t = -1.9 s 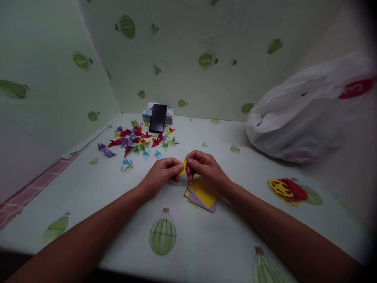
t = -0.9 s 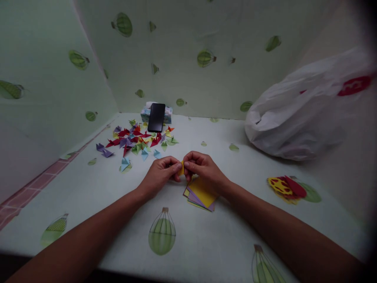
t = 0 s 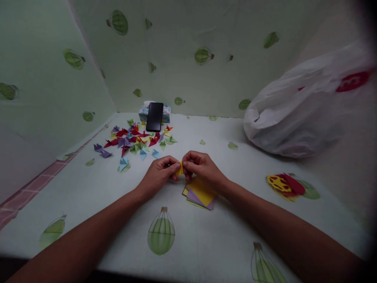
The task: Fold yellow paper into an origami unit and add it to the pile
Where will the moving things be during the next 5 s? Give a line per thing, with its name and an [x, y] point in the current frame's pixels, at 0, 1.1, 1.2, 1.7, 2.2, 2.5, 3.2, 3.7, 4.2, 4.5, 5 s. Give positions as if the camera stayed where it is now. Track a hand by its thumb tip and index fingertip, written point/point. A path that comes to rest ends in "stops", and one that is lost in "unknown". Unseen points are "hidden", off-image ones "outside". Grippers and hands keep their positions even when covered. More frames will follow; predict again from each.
small folded yellow paper: [180, 169] [180, 171] [180, 171] [180, 171] [180, 172] [178, 172] [173, 173] [181, 165] [187, 173] [190, 171] [189, 169]
left hand: [183, 164]/[181, 168] [182, 164]/[180, 169] [182, 164]/[180, 169] [182, 163]/[179, 170] [183, 166]/[179, 171] [181, 164]/[177, 168] [178, 160]/[173, 169] [183, 164]/[178, 170] [189, 171]/[183, 176] [189, 173]/[187, 174] [188, 171]/[181, 168]
right hand: [182, 164]/[185, 166] [182, 164]/[185, 167] [182, 164]/[185, 166] [181, 164]/[184, 166] [181, 162]/[185, 168] [179, 162]/[183, 169] [173, 174]/[179, 179] [177, 170]/[186, 176] [187, 169]/[190, 172] [193, 167]/[191, 169] [194, 167]/[191, 169]

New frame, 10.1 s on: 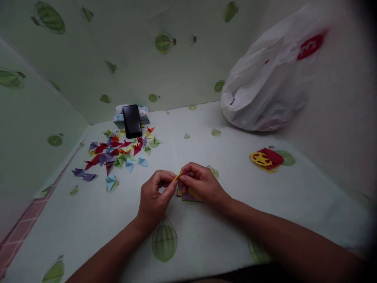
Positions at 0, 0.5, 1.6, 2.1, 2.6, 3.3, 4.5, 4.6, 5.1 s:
small folded yellow paper: [178, 177] [178, 178] [178, 182] [178, 183] [178, 182] [179, 183] [180, 189] [179, 188] [176, 181]
left hand: [176, 181]/[174, 183] [178, 180]/[174, 184] [178, 179]/[176, 182] [180, 179]/[177, 183] [179, 180]/[177, 183] [180, 180]/[178, 184] [183, 185]/[178, 190] [180, 182]/[176, 188] [176, 177]/[173, 181]
right hand: [178, 178]/[181, 179] [179, 180]/[182, 180] [179, 178]/[181, 181] [180, 178]/[182, 180] [179, 177]/[181, 179] [180, 177]/[182, 179] [180, 178]/[183, 185] [181, 174]/[184, 184] [177, 181]/[181, 189]

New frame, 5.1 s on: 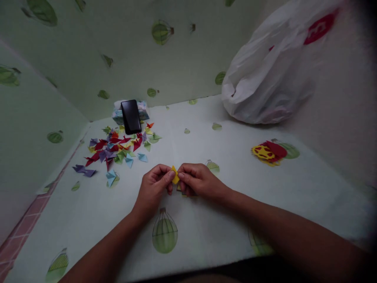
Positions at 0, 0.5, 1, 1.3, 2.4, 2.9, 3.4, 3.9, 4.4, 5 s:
right hand: [177, 175]/[180, 183] [176, 173]/[180, 178] [176, 173]/[179, 178] [176, 174]/[179, 177] [176, 175]/[181, 178] [175, 175]/[179, 177] [174, 177]/[181, 177] [175, 176]/[178, 176] [175, 175]/[178, 180] [174, 183]/[181, 188]

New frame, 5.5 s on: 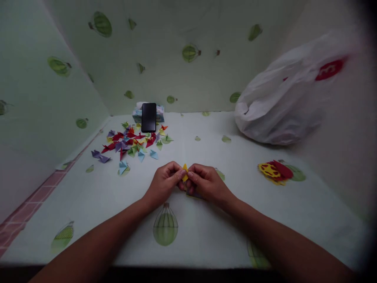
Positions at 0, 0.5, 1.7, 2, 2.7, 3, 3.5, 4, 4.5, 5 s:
right hand: [185, 171]/[189, 182] [192, 163]/[195, 176] [187, 168]/[194, 175] [188, 170]/[188, 172] stops

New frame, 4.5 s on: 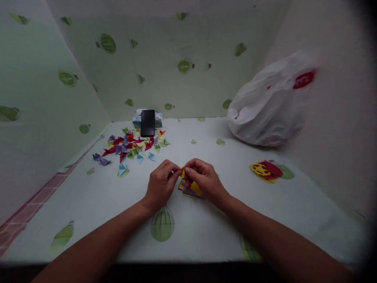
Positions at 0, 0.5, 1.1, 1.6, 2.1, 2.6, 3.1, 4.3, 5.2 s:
left hand: [180, 170]/[181, 176] [179, 170]/[180, 176] [180, 172]/[181, 177] [180, 170]/[181, 175] [179, 170]/[179, 174] [180, 169]/[180, 174] [180, 170]/[180, 174] [180, 169]/[180, 174] [179, 166]/[175, 165]
right hand: [184, 168]/[186, 172] [183, 170]/[185, 172] [182, 171]/[185, 173] [185, 170]/[186, 173] [183, 170]/[184, 173] [183, 168]/[185, 173] [184, 167]/[185, 173] [184, 171]/[188, 175] [185, 176]/[190, 178]

